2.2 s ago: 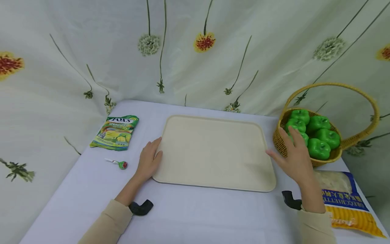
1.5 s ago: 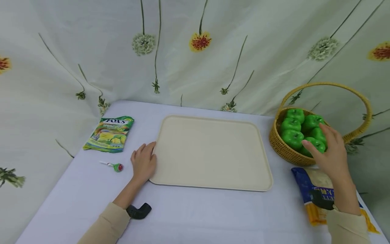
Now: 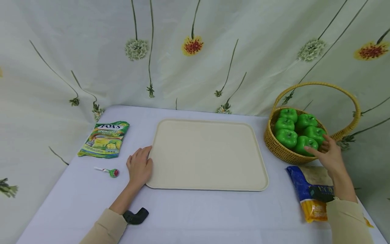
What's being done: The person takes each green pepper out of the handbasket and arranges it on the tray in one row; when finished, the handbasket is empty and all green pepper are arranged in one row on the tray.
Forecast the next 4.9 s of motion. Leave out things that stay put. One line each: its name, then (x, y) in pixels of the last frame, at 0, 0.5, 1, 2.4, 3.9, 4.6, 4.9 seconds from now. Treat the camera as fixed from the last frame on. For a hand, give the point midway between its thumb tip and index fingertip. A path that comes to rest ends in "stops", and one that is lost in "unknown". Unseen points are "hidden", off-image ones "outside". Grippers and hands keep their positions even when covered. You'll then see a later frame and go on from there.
green bell pepper: (306, 146) (306, 145) (306, 145) (294, 130) (165, 131) (160, 135) (159, 135)
right hand: (308, 139) (305, 142) (302, 143) (294, 123) (157, 128) (152, 134) (151, 135)

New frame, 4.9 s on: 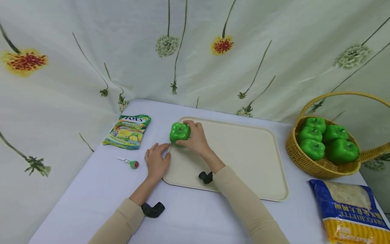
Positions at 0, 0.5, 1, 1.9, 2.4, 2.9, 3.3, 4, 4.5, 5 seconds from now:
green bell pepper: (312, 149) (312, 149) (312, 149) (312, 149) (312, 149) (312, 149) (312, 149) (313, 148) (322, 143) (311, 134)
right hand: (173, 132) (172, 132) (191, 129) (307, 128) (323, 136) (319, 140) (314, 141) (308, 145) (320, 138) (308, 128)

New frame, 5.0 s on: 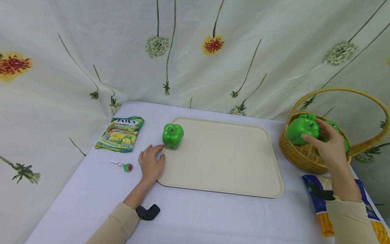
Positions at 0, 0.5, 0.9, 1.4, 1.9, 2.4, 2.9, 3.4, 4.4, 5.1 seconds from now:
green bell pepper: (302, 131) (246, 131) (213, 131) (197, 137) (193, 137) stops
right hand: (300, 125) (243, 126) (209, 127) (191, 132) (187, 133) (186, 133) (203, 128) (260, 122) (311, 117) (303, 125)

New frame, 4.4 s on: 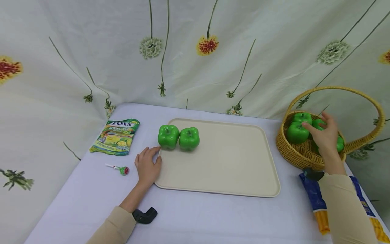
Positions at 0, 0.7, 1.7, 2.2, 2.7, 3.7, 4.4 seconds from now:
green bell pepper: (297, 133) (297, 133) (298, 132) (299, 132) (308, 127) (267, 131) (218, 133)
right hand: (306, 116) (298, 124) (294, 127) (294, 128) (303, 122) (263, 127) (212, 130)

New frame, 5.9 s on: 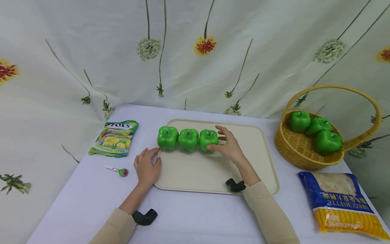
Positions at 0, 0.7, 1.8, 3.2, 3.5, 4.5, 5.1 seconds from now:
green bell pepper: (327, 142) (327, 142) (327, 142) (323, 140) (323, 139) (334, 127) (295, 125)
right hand: (205, 136) (251, 136) (335, 118) (318, 134) (318, 134) (332, 122) (292, 120)

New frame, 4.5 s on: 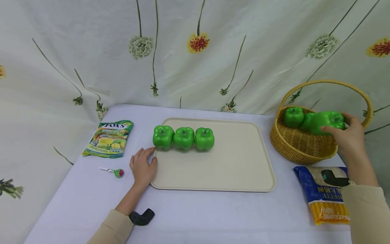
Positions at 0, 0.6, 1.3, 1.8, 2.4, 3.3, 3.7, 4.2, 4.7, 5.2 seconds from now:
green bell pepper: (327, 123) (289, 121) (241, 127) (229, 139) (226, 139) stops
right hand: (326, 118) (286, 117) (238, 125) (224, 136) (220, 136) (223, 130) (256, 118) (313, 98) (318, 107) (313, 112)

